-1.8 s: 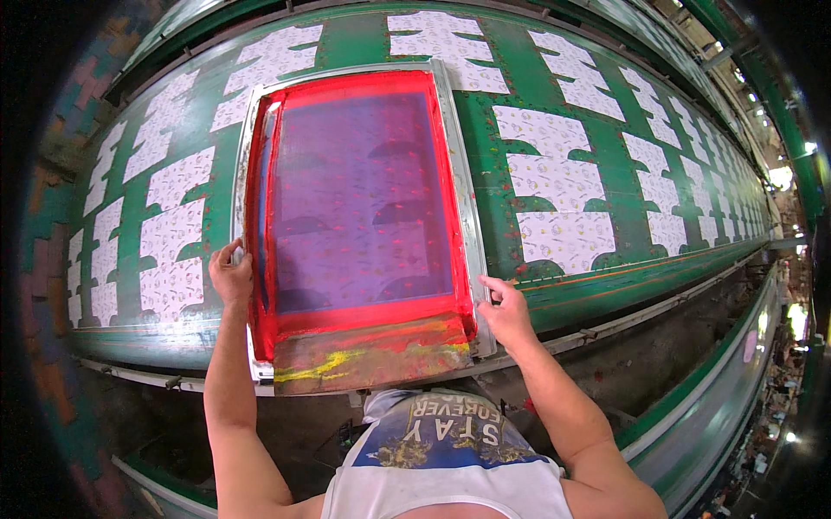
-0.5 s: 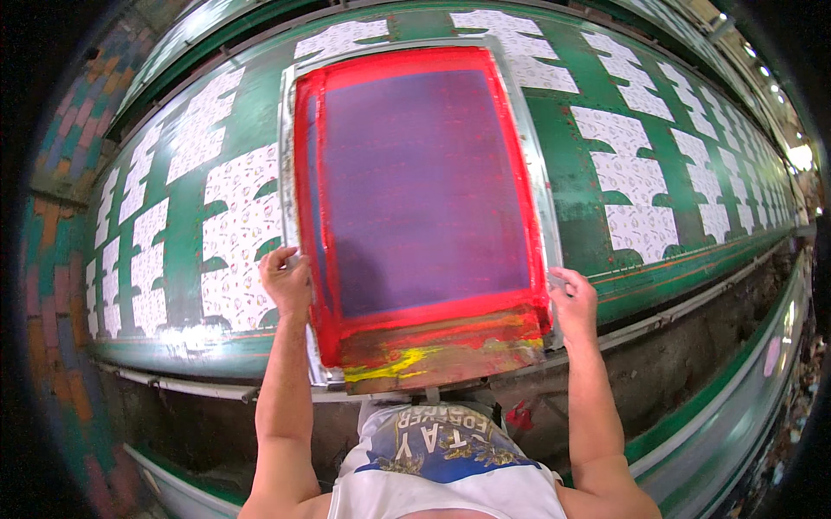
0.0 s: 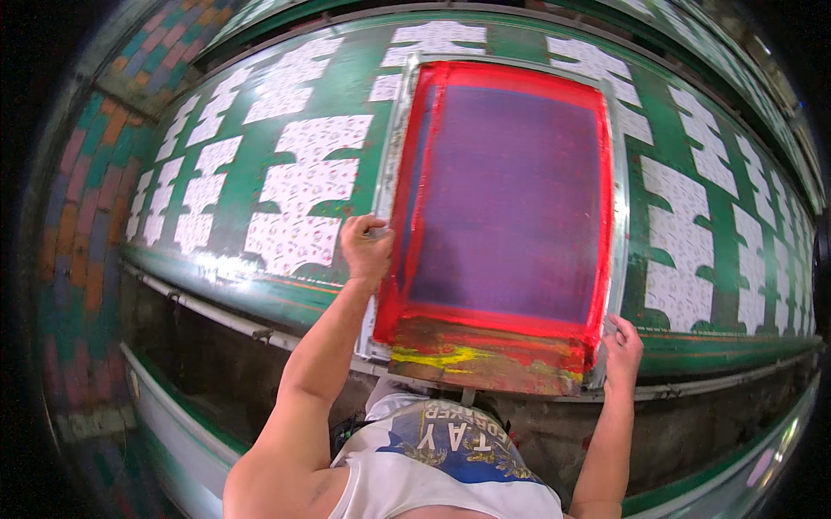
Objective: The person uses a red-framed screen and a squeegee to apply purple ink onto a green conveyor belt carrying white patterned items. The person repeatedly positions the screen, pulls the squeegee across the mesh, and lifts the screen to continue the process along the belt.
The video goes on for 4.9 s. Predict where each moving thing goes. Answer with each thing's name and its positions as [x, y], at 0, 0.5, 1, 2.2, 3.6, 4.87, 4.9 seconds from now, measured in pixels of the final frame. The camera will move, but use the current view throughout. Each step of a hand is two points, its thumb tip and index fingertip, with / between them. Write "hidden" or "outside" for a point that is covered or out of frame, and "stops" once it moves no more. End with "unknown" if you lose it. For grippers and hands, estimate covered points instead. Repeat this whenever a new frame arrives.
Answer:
paint-stained wooden squeegee: [486, 359] [487, 354] [495, 346] [522, 150] [523, 132] [491, 363] [491, 363]
left hand: [385, 232]/[379, 227] [394, 233]/[392, 227] [405, 228]/[399, 215] [382, 240]/[392, 222] [378, 236]/[390, 222] [392, 227]/[387, 211] [390, 227]/[386, 212]
right hand: [605, 335]/[610, 316] [512, 394]/[502, 374] [508, 354]/[490, 332] [526, 153]/[508, 143] [528, 134]/[511, 129] [496, 389]/[476, 358] [496, 391]/[476, 360]

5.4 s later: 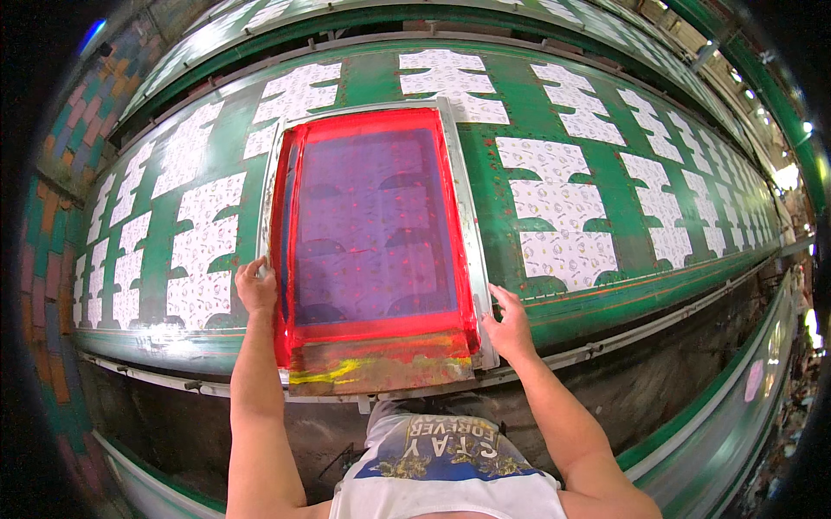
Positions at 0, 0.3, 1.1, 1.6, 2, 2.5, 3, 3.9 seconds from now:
red-bordered printing screen with metal frame: [371, 240] [372, 238] [411, 218] [527, 211] [554, 214] [566, 215] [551, 226] [560, 228]
paint-stained wooden squeegee: [379, 363] [379, 363] [423, 355] [555, 329] [585, 330] [596, 325] [585, 331] [594, 318]
left hand: [267, 268]/[262, 257] [269, 272]/[263, 260] [285, 259]/[279, 252] [413, 246]/[407, 239] [451, 251]/[444, 246] [468, 249]/[464, 246] [470, 250]/[464, 242] [475, 245]/[477, 231]
right hand: [483, 315]/[490, 284] [478, 317]/[482, 295] [519, 294]/[521, 275] [609, 281]/[611, 267] [629, 283]/[629, 271] [636, 284]/[638, 269] [614, 343]/[605, 332] [603, 322]/[591, 309]

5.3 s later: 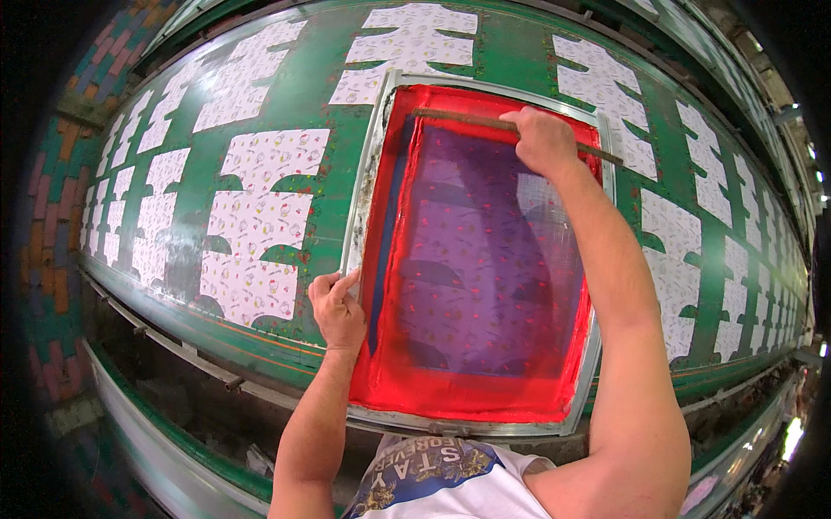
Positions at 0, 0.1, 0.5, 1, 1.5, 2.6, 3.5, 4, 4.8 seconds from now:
red-bordered printing screen with metal frame: [478, 253] [478, 253] [476, 257] [476, 270] [483, 275] [492, 272] [566, 272] [651, 290] [667, 299]
paint-stained wooden squeegee: [517, 131] [518, 120] [519, 125] [507, 259] [484, 390] [459, 405] [523, 411] [616, 405] [633, 403]
left hand: [343, 290]/[356, 272] [343, 291]/[356, 273] [343, 288]/[355, 273] [347, 274]/[360, 261] [369, 266]/[361, 249] [346, 271]/[340, 253] [392, 263]/[388, 256] [556, 305]/[556, 303] [584, 311]/[586, 313]
right hand: [525, 132]/[504, 119] [525, 122]/[504, 109] [525, 129]/[508, 125] [515, 276]/[493, 261] [488, 411]/[472, 392] [570, 380]/[581, 355] [627, 377]/[636, 358] [678, 364]/[684, 351] [688, 374]/[697, 359]

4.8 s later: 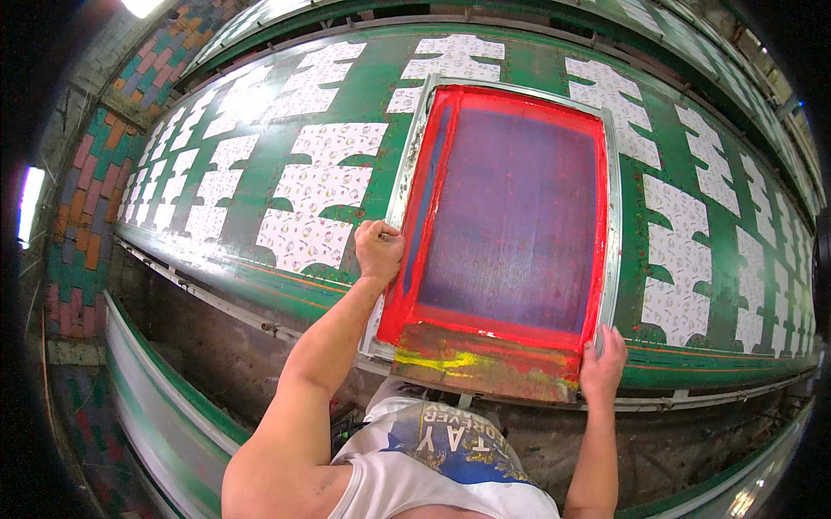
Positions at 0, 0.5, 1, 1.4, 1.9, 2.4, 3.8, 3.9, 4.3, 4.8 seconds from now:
red-bordered printing screen with metal frame: [504, 227] [508, 232] [503, 235] [503, 229] [504, 223] [503, 221] [507, 238] [507, 240] [513, 233] [517, 238]
paint-stained wooden squeegee: [487, 365] [493, 358] [494, 365] [497, 327] [524, 172] [530, 122] [507, 316] [501, 337] [491, 363] [492, 366]
left hand: [395, 237]/[393, 237] [404, 239]/[401, 237] [412, 239]/[409, 226] [413, 234]/[404, 225] [406, 235]/[396, 225] [403, 240]/[396, 227] [409, 226]/[401, 217] [410, 225]/[401, 215] [404, 228]/[398, 212] [390, 227]/[385, 214]
right hand: [590, 346]/[602, 323] [508, 381]/[498, 359] [496, 375]/[484, 353] [502, 333]/[491, 312] [525, 173]/[514, 165] [532, 125]/[517, 116] [513, 324]/[493, 309] [508, 344]/[490, 329] [492, 386]/[475, 355] [585, 353]/[601, 325]

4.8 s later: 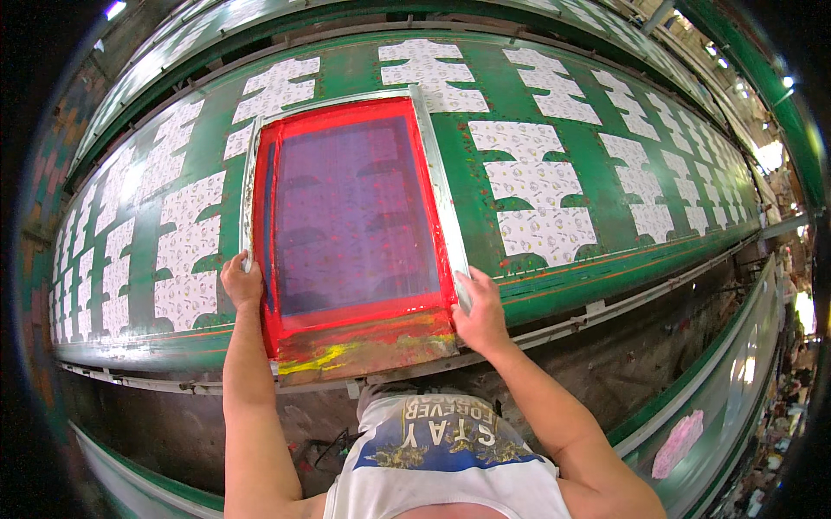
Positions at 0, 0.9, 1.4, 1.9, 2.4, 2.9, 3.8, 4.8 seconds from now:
red-bordered printing screen with metal frame: [351, 227] [353, 217] [465, 188] [528, 192] [534, 197] [526, 201] [537, 201] [526, 197]
paint-stained wooden squeegee: [366, 350] [372, 352] [495, 313] [561, 306] [565, 306] [560, 306] [575, 301] [530, 124]
left hand: [251, 262]/[244, 251] [249, 267]/[241, 261] [344, 229]/[336, 226] [441, 229]/[435, 229] [450, 228]/[446, 229] [454, 231]/[451, 231] [466, 221]/[443, 210] [457, 225]/[448, 219]
right hand: [456, 306]/[458, 274] [468, 295]/[468, 272] [565, 258]/[566, 243] [616, 259]/[613, 246] [619, 261]/[615, 248] [593, 320]/[583, 306] [589, 302]/[572, 290] [520, 129]/[507, 124]

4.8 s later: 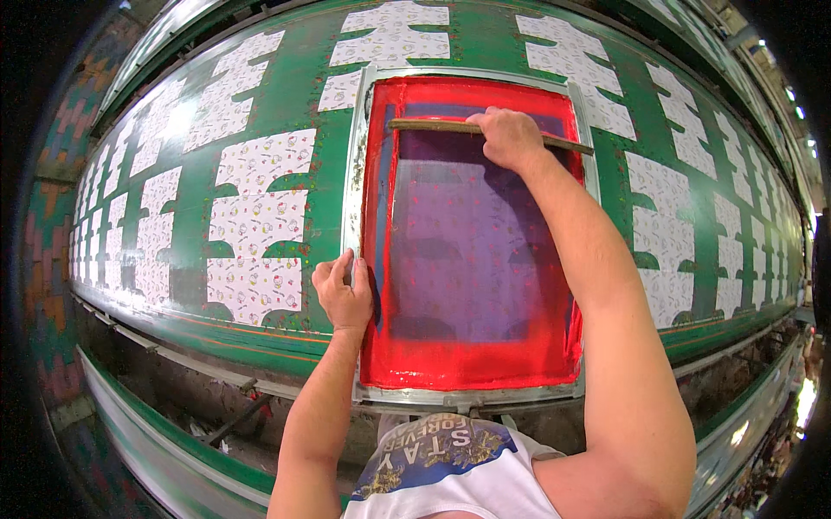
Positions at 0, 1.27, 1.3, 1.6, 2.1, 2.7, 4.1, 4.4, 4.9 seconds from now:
red-bordered printing screen with metal frame: [470, 234] [470, 237] [470, 237] [472, 241] [484, 247] [479, 233] [525, 227] [606, 231] [657, 244]
paint-stained wooden squeegee: [492, 131] [493, 140] [493, 148] [496, 234] [485, 369] [476, 389] [505, 383] [583, 368] [641, 362]
left hand: [359, 261]/[351, 252] [358, 265]/[350, 256] [358, 265]/[350, 256] [359, 253]/[353, 248] [366, 249]/[356, 237] [352, 252]/[342, 236] [355, 252]/[349, 245] [461, 247]/[456, 240] [580, 270]/[580, 269]
right hand: [489, 133]/[473, 123] [497, 140]/[477, 132] [498, 150]/[477, 141] [502, 239]/[477, 225] [490, 373]/[470, 357] [489, 413]/[471, 398] [619, 328]/[625, 308] [662, 315]/[667, 299] [696, 312]/[697, 299]

